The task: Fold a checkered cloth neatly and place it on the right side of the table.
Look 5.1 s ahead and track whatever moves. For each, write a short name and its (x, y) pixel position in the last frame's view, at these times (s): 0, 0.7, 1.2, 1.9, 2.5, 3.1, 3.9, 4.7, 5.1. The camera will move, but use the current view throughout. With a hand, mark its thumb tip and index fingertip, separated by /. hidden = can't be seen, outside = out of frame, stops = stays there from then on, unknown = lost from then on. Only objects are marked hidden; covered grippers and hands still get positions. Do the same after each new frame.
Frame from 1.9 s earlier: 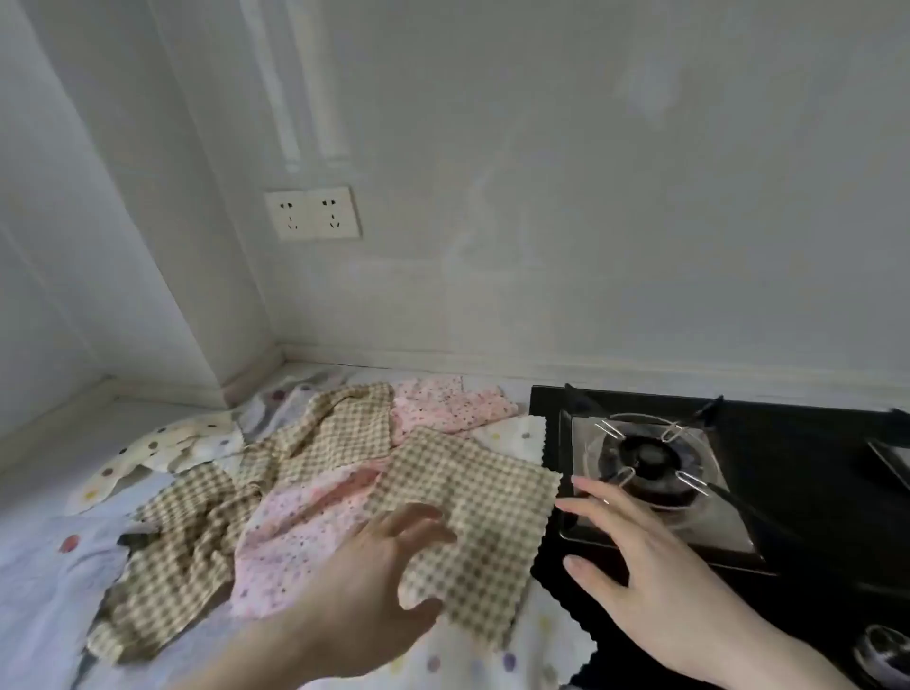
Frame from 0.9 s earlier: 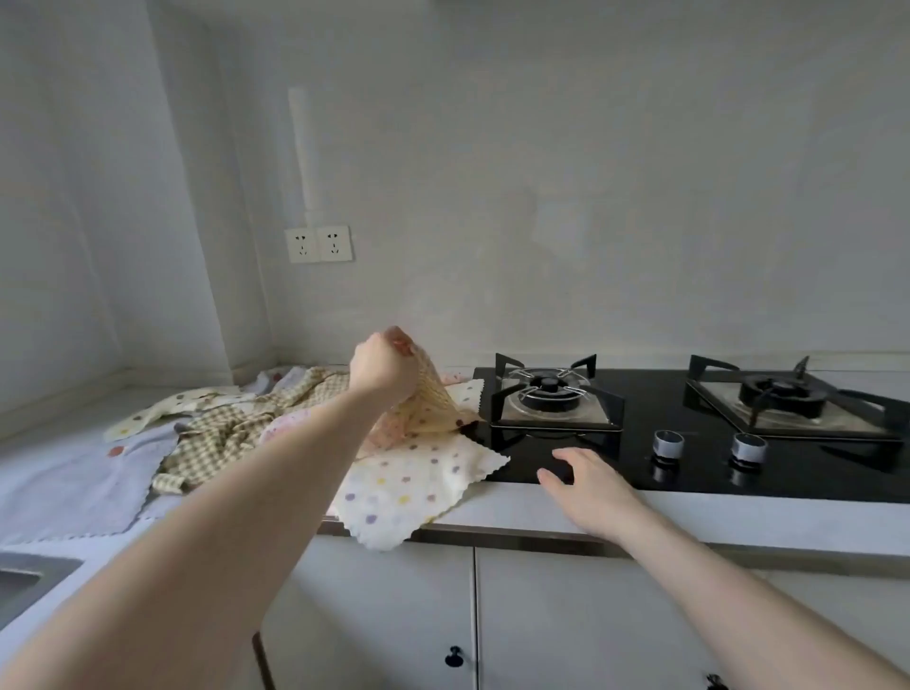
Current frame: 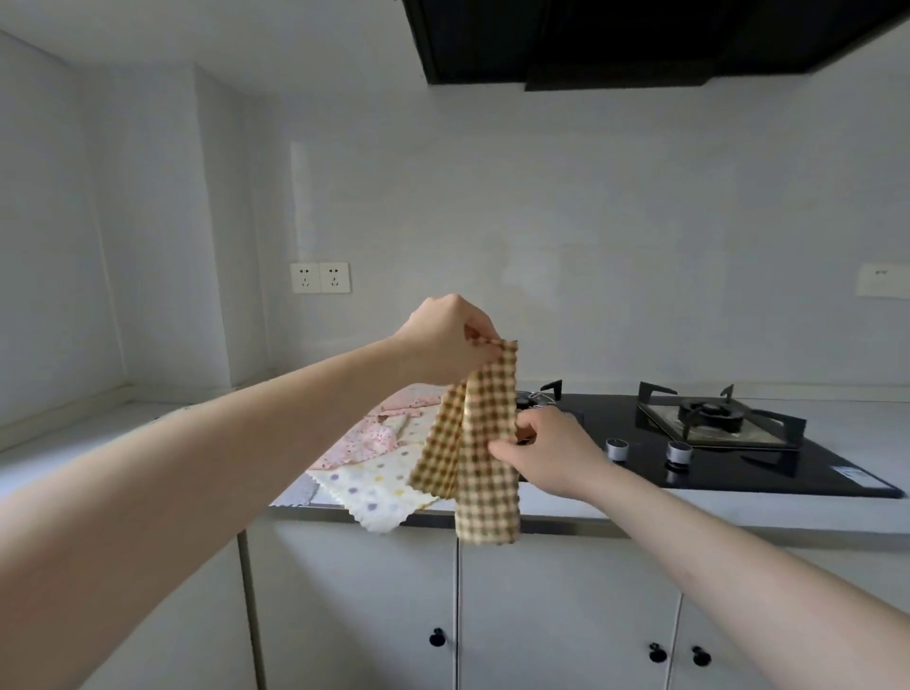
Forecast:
brown checkered cloth: (478, 444) (504, 430) (521, 426) (526, 464) (527, 468) (520, 470) (518, 465) (516, 460) (495, 465)
left hand: (494, 348)/(497, 347) (445, 345)/(452, 345) (461, 410)/(464, 410) (457, 432)/(457, 442) (469, 428)/(466, 436) (473, 448)/(468, 446) (470, 436)/(467, 451) (466, 430)/(469, 443) (455, 423)/(465, 436)
right hand: (488, 445)/(515, 462) (577, 382)/(589, 390) (601, 434)/(591, 432) (584, 448)/(583, 443) (585, 443)/(592, 428) (566, 449)/(584, 436) (578, 446)/(579, 455) (546, 408)/(551, 421) (491, 420)/(494, 435)

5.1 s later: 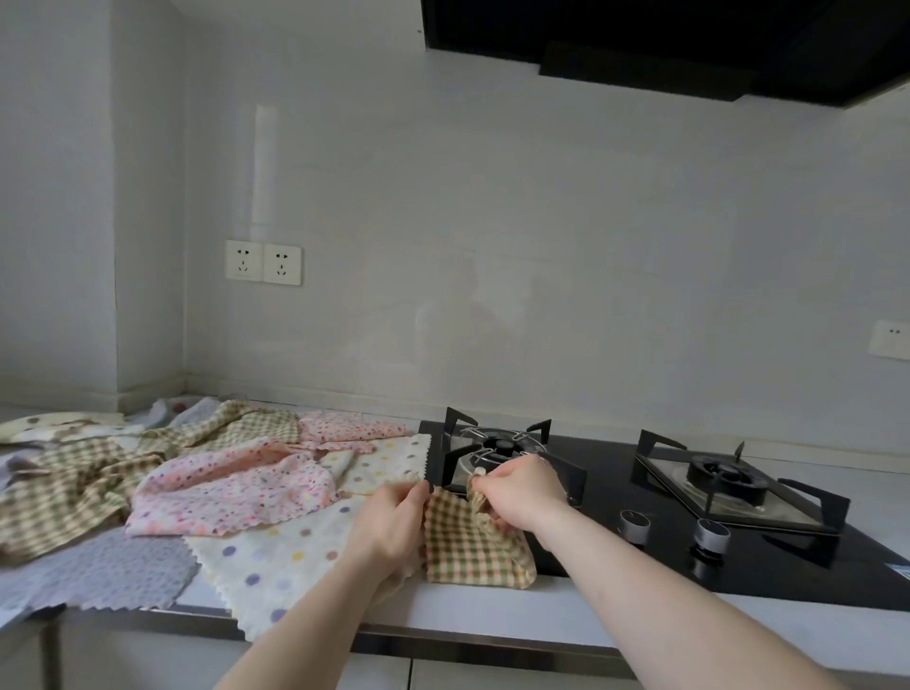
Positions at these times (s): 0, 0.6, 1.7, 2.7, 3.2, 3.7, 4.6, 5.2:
brown checkered cloth: (475, 545) (475, 543) (483, 523) (479, 523) (475, 519) (472, 518) (491, 442) (784, 315)
left hand: (422, 478)/(434, 497) (447, 514)/(448, 508) (449, 500)/(461, 496) (474, 531)/(447, 532) (455, 512)/(437, 529) (457, 517)/(447, 507) (469, 431)/(461, 432) (726, 300)/(727, 307)
right hand: (475, 479)/(478, 501) (504, 502)/(505, 508) (521, 521)/(513, 515) (519, 532)/(513, 535) (496, 521)/(508, 506) (500, 521)/(502, 512) (520, 464)/(521, 451) (834, 323)/(829, 338)

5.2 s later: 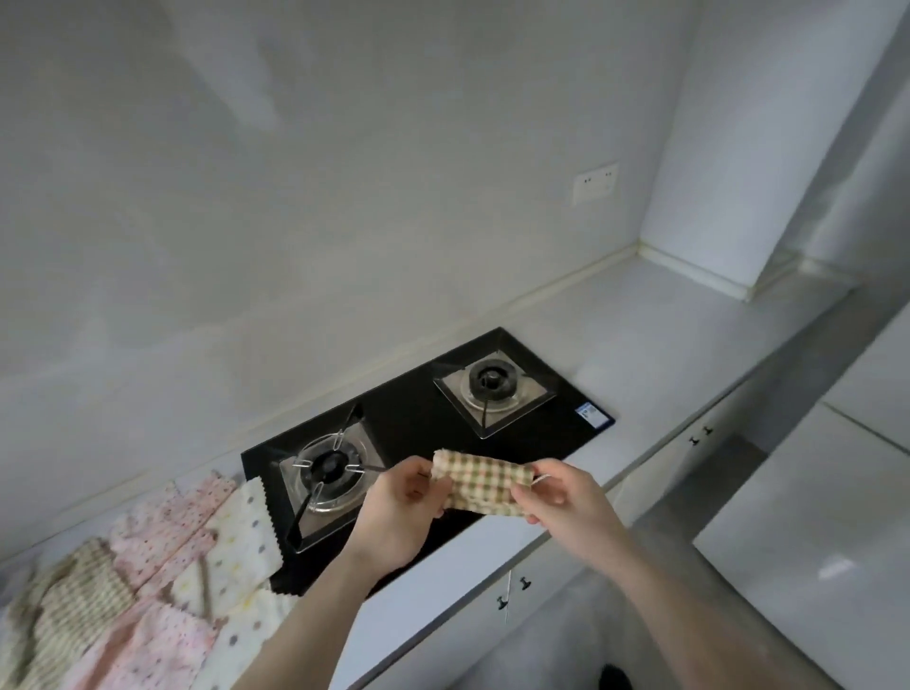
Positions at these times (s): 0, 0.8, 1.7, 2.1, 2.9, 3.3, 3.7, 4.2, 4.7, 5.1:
brown checkered cloth: (482, 482) (708, 345) (674, 309) (686, 297) (663, 264) (674, 257) (673, 258) (662, 272) stops
left hand: (445, 482)/(446, 490) (678, 333)/(675, 348) (629, 329)/(618, 330) (622, 353)/(600, 341) (612, 358)/(594, 335) (610, 354)/(594, 334) (610, 350)/(596, 332) stops
right hand: (509, 490)/(510, 480) (733, 358)/(734, 359) (686, 323)/(687, 325) (695, 314)/(698, 310) (670, 273)/(668, 277) (683, 266)/(688, 259) (673, 285)/(664, 283) (670, 280)/(672, 277) (678, 283)/(675, 288) (685, 296)/(669, 288)

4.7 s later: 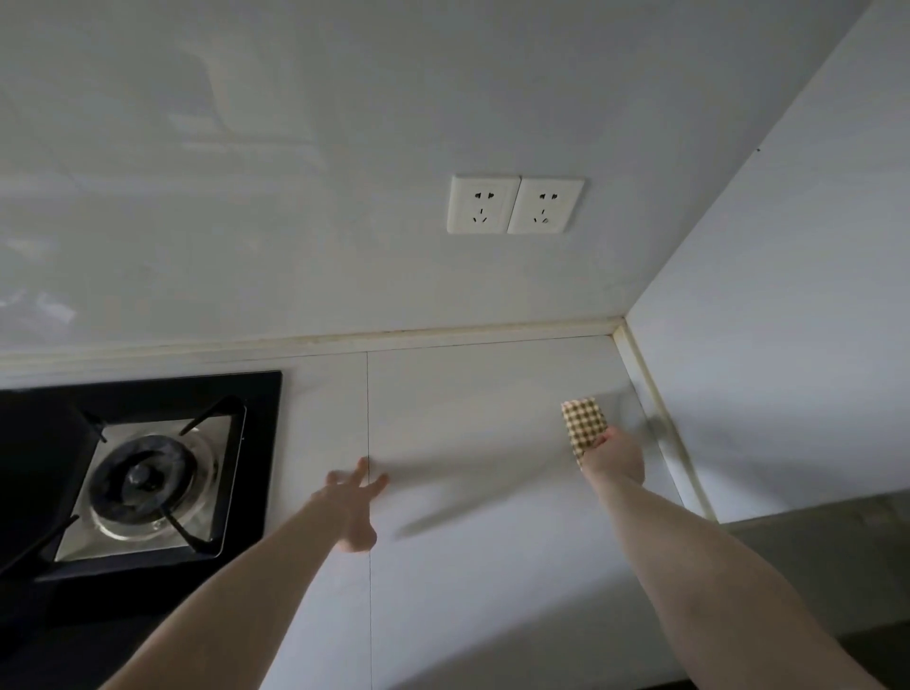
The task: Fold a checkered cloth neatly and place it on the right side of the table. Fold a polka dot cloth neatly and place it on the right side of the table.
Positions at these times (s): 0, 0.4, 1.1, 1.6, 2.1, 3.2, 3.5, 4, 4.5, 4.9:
brown checkered cloth: (584, 427) (590, 420) (597, 356) (602, 362) (602, 362) hidden hidden hidden hidden hidden
left hand: (355, 533)/(386, 471) (356, 533)/(386, 471) (356, 531)/(387, 469) (355, 535)/(385, 471) (228, 651)/(259, 577) outside outside outside outside outside
right hand: (597, 447)/(592, 448) (590, 477)/(585, 441) (585, 412)/(589, 390) (553, 417)/(569, 389) (376, 573)/(400, 518) outside outside outside outside outside

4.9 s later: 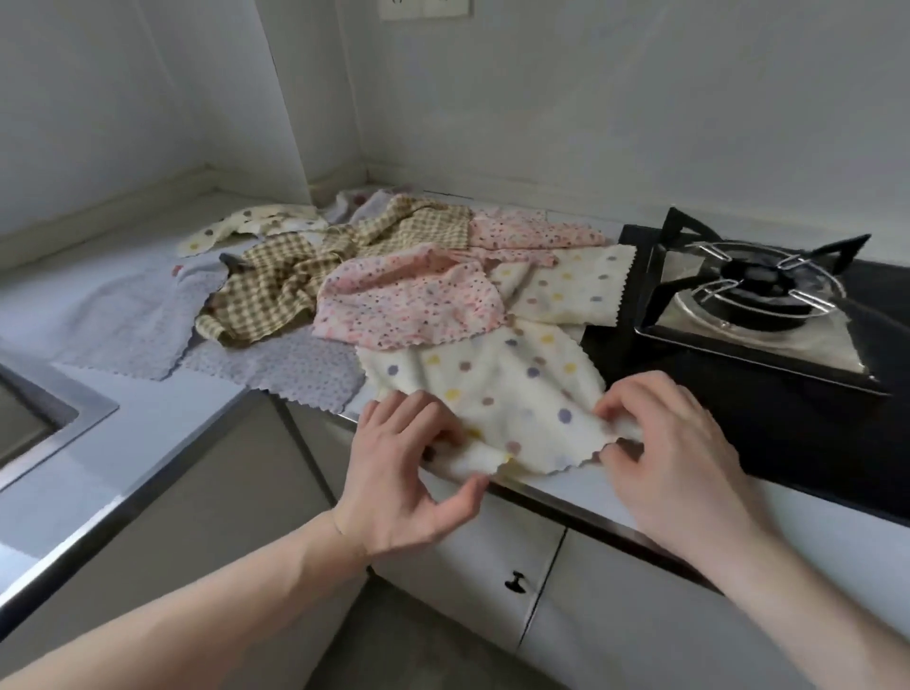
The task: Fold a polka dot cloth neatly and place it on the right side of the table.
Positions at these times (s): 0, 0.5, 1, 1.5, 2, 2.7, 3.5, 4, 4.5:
cream polka dot cloth: (491, 396) (497, 417) (570, 422) (710, 494) (674, 450) (654, 416) (652, 442) (648, 422) (645, 421)
left hand: (486, 474)/(452, 446) (433, 486)/(446, 471) (419, 406)/(457, 394) (529, 301)/(512, 313) (593, 298)/(570, 313) (574, 333)/(585, 337) (547, 448)/(547, 443) (577, 396)/(552, 352) (587, 420)/(554, 342)
right hand: (609, 451)/(598, 426) (616, 498)/(609, 487) (762, 432)/(746, 434) outside outside (876, 402)/(858, 402) (823, 507)/(795, 489) (802, 414)/(820, 398) (766, 421)/(780, 410)

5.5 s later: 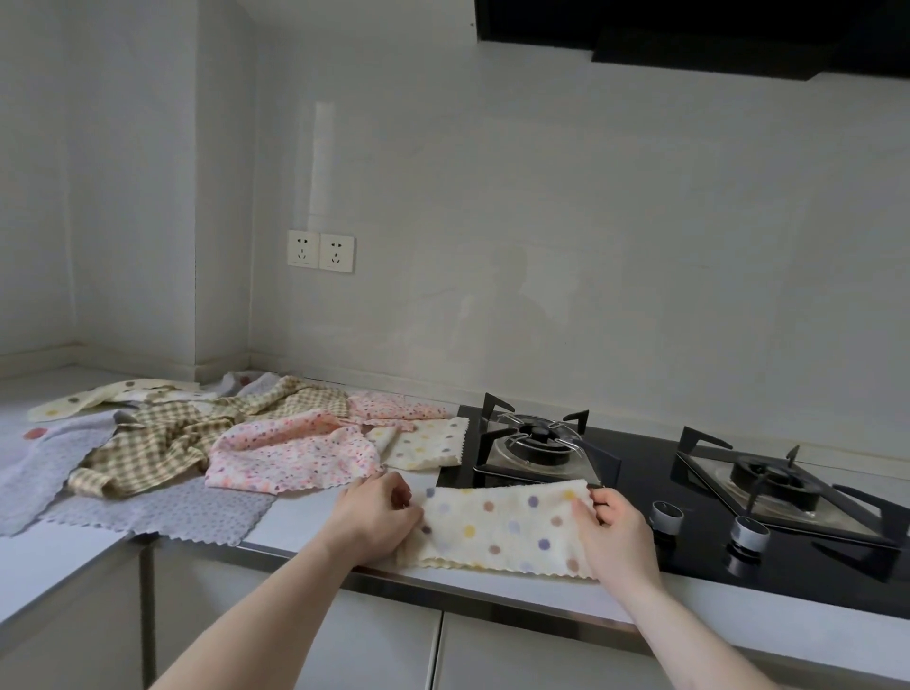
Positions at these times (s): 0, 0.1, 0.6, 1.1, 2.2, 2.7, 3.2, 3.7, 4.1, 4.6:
cream polka dot cloth: (496, 529) (497, 529) (495, 522) (451, 531) (456, 530) (459, 502) (457, 498) (455, 499) (455, 498) (449, 495)
left hand: (417, 504)/(408, 499) (411, 503)/(406, 500) (413, 507)/(410, 489) (393, 505)/(408, 495) (431, 498)/(427, 492) (425, 485)/(437, 478) (422, 495)/(431, 494) (436, 485)/(407, 461) (430, 498)/(417, 481) (441, 491)/(430, 492)
right hand: (577, 500)/(576, 503) (578, 499)/(577, 504) (546, 457)/(545, 460) (440, 478)/(436, 481) (485, 504)/(483, 477) (498, 506)/(489, 499) (495, 507)/(495, 512) (490, 498)/(497, 515) (491, 495)/(499, 475) (482, 501)/(486, 484)

